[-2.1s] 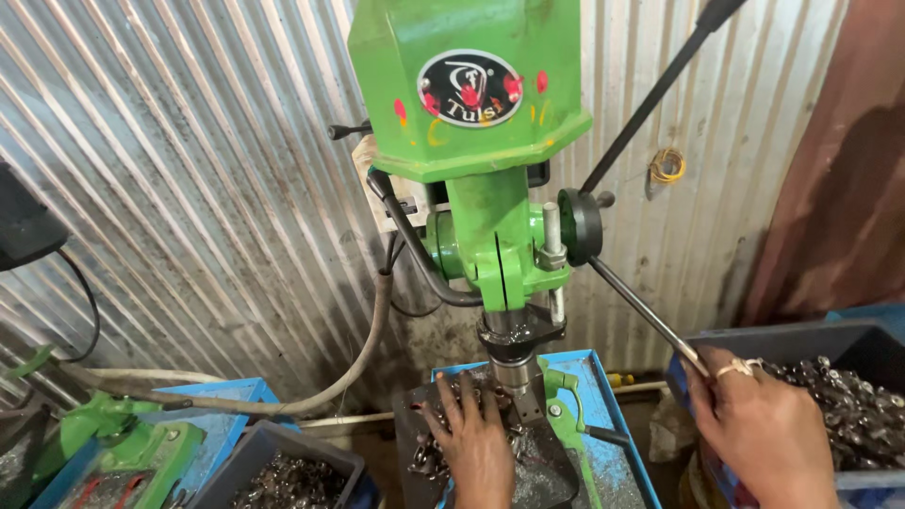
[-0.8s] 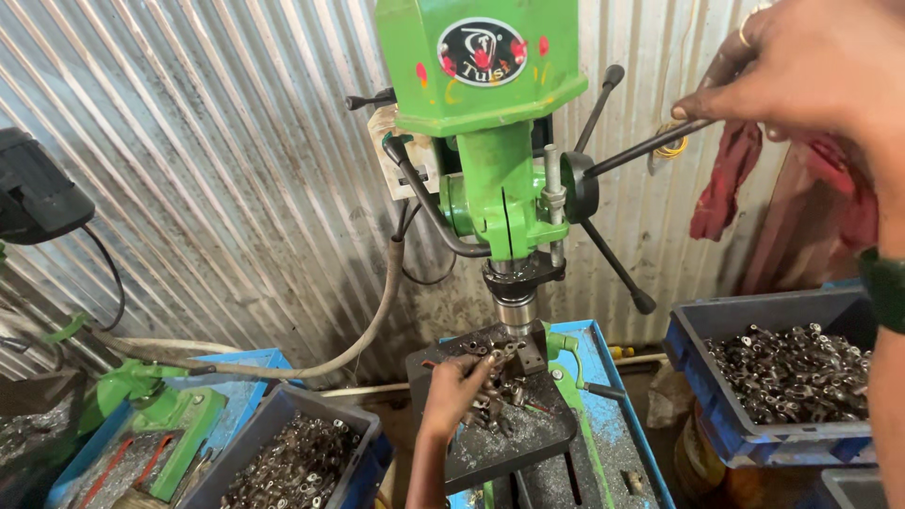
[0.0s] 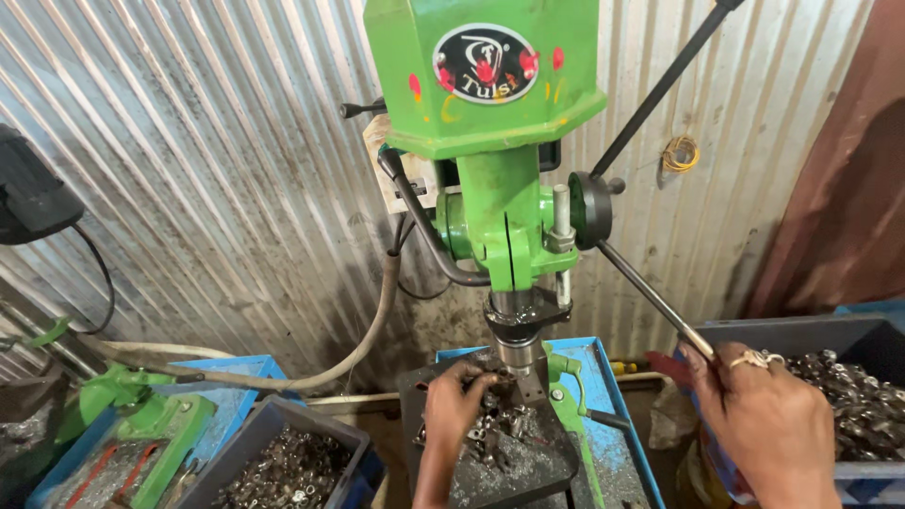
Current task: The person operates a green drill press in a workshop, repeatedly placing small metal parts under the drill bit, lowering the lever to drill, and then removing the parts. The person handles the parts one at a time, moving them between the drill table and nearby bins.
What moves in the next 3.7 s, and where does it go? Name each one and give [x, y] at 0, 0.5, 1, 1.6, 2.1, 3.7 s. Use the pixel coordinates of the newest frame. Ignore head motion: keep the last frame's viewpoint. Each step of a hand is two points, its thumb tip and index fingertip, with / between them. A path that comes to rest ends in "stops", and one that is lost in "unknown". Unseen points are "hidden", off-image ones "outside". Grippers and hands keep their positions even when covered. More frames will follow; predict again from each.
drill press feed lever: [651, 297] [645, 320] [661, 121] [660, 105] [681, 208] [697, 136]
red cloth strip: [670, 369] [655, 396] [742, 122] [732, 109] [764, 279] [774, 245]
small metal ring part: [501, 375] [489, 398] hidden hidden hidden hidden
small metal ring part: hidden hidden [499, 373] [504, 356] [516, 345] [389, 428]
left hand: [492, 376]/[479, 374] [478, 397]/[465, 395] [485, 393]/[486, 374] [495, 364]/[495, 355] [508, 350]/[502, 342] [403, 414]/[396, 408]
right hand: [693, 354]/[726, 368] [684, 377]/[723, 400] [698, 95]/[751, 96] [715, 96]/[755, 101] [748, 239]/[778, 233] [724, 162]/[731, 152]

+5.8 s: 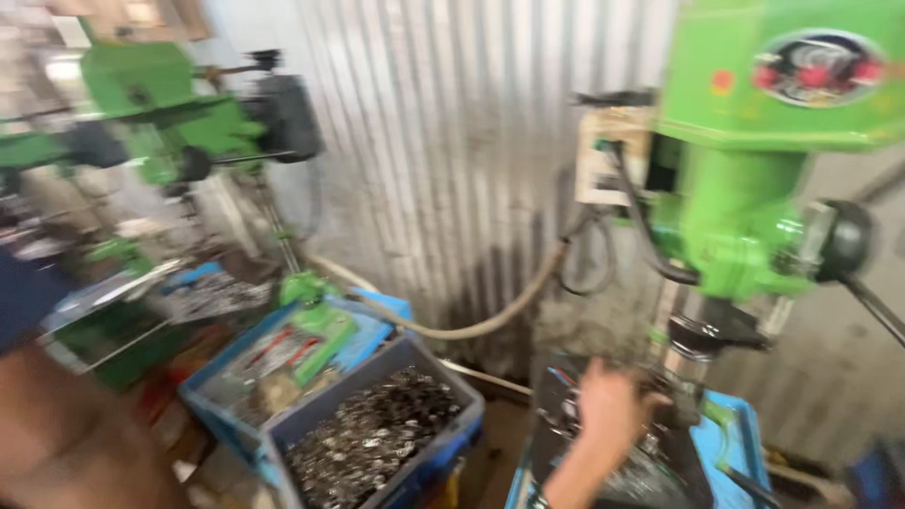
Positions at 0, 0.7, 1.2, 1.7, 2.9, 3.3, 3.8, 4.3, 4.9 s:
drill press feed lever: [877, 308] hidden hidden outside hidden outside outside outside outside
left hand: [666, 404]/[640, 383] [656, 397]/[647, 362] [637, 395]/[632, 385] [624, 383]/[618, 398] [635, 384]/[619, 376] [627, 387]/[613, 383] [637, 385]/[618, 380] [629, 382]/[612, 377] [557, 413]/[533, 396]
right hand: [805, 386]/[839, 374] [617, 356]/[652, 355] unknown

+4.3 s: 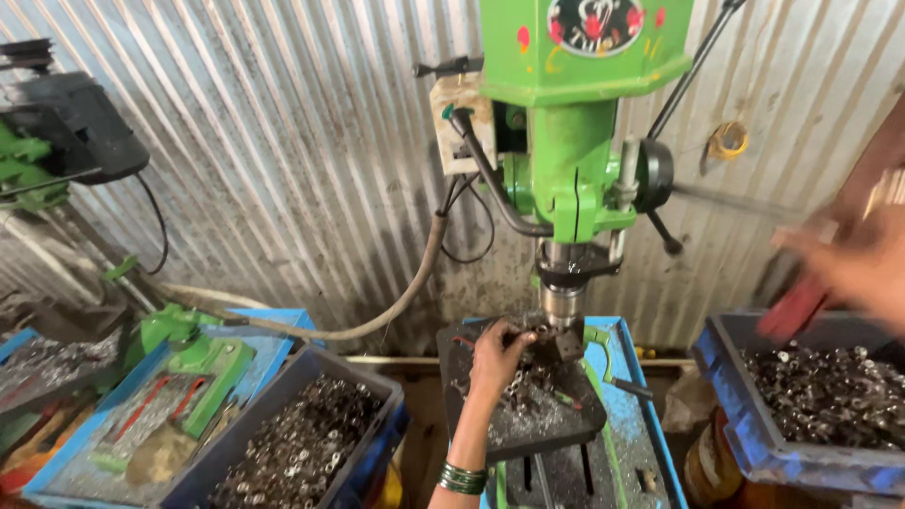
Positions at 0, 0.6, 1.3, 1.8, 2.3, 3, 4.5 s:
drill press feed lever: [733, 202] [720, 141] [718, 147] [730, 150] [731, 150] [722, 151] [715, 175]
red cloth strip: [795, 307] [827, 195] [822, 195] [837, 204] [830, 206] [819, 211] [800, 246]
small metal ring part: hidden hidden hidden hidden [489, 315] [425, 350] hidden
left hand: [526, 337]/[510, 337] [469, 386]/[444, 376] [487, 336]/[473, 326] [495, 324]/[493, 314] [493, 315]/[495, 306] [424, 356]/[431, 348] [539, 343]/[534, 335]
right hand: [770, 232]/[806, 218] [778, 131]/[806, 137] [794, 140]/[833, 113] [809, 145]/[844, 116] [826, 152]/[837, 123] [800, 144]/[843, 119] [785, 192]/[825, 169]

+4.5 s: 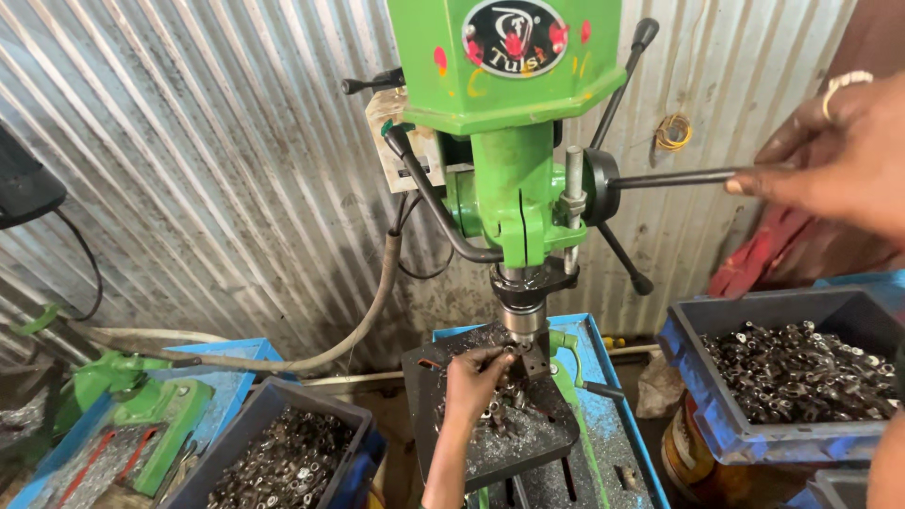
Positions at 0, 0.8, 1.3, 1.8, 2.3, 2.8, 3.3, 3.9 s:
drill press feed lever: [672, 178] [654, 267] [673, 161] [657, 272] [663, 142] [666, 136] [682, 186] [673, 281]
red cloth strip: [759, 247] [792, 237] [815, 229] [799, 204] [785, 180] [786, 176] [766, 267] [670, 348]
small metal ring part: hidden hidden hidden hidden [492, 348] [507, 353] [513, 354] [509, 363]
left hand: [509, 357]/[504, 348] [507, 355]/[498, 346] [501, 364]/[503, 344] [489, 385]/[497, 350] [486, 367]/[481, 339] [501, 361]/[496, 347] [508, 358]/[506, 345] [505, 366]/[490, 367]
right hand: [741, 193]/[777, 168] [695, 320]/[725, 338] [726, 180]/[809, 165] [691, 311]/[719, 328] [736, 126]/[795, 103] [726, 126]/[773, 105] [750, 212]/[805, 198] [714, 331]/[750, 355]

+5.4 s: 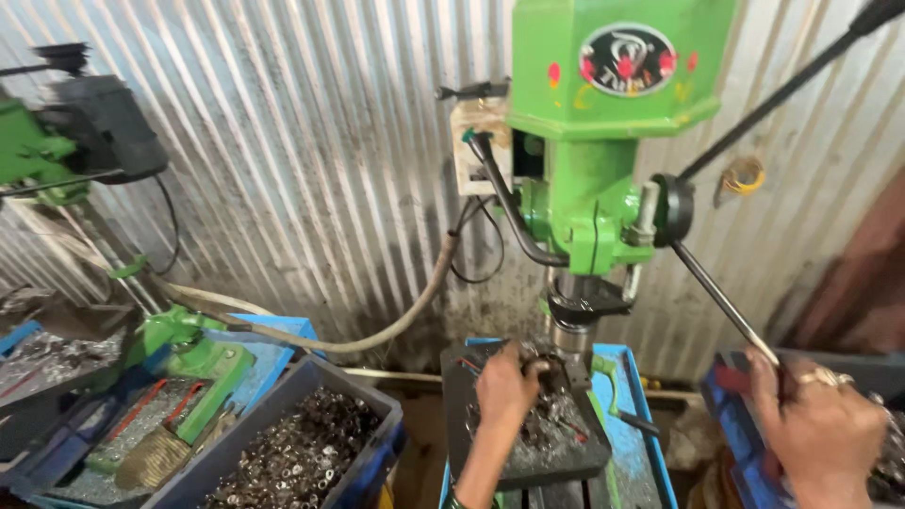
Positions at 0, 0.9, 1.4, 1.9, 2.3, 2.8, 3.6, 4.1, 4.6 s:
drill press feed lever: [721, 300] hidden hidden [751, 148] [738, 198] [722, 298] [751, 202] [723, 296] [718, 300]
red cloth strip: [733, 379] hidden hidden [813, 179] [819, 257] [755, 399] [833, 290] [768, 436] [808, 380]
small metal ring part: [540, 363] [407, 406] hidden hidden hidden hidden hidden hidden hidden
left hand: [539, 363]/[521, 351] [413, 403]/[393, 402] [484, 415]/[469, 400] [534, 368]/[523, 350] [543, 369]/[533, 355] [544, 374]/[540, 362] [537, 394]/[535, 352] [540, 400]/[531, 354] [536, 403]/[533, 350]

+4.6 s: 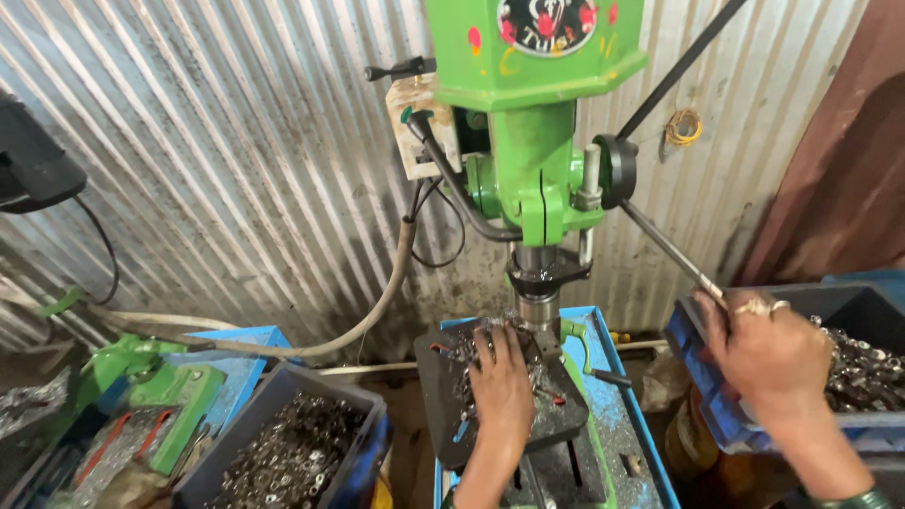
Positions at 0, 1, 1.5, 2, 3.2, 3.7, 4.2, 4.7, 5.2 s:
drill press feed lever: [672, 252] [672, 140] [681, 179] [666, 262] [677, 254] [685, 192] [695, 112] [686, 116] [684, 123]
red cloth strip: [759, 316] [823, 194] [807, 288] hidden [707, 370] [730, 272] [760, 148] [743, 155] [743, 164]
small metal ring part: hidden [508, 338] [514, 333] [512, 340] [518, 335] [440, 343] hidden hidden hidden
left hand: [513, 375]/[504, 325] [495, 342]/[488, 347] [510, 337]/[502, 336] [503, 340]/[487, 343] [512, 339]/[494, 337] [452, 346]/[443, 343] [517, 386]/[489, 384] [492, 358]/[488, 347] [500, 344]/[498, 331]
right hand: [706, 304]/[739, 319] [738, 145]/[793, 118] [736, 205]/[800, 207] [705, 307]/[736, 331] [712, 308]/[752, 337] unknown

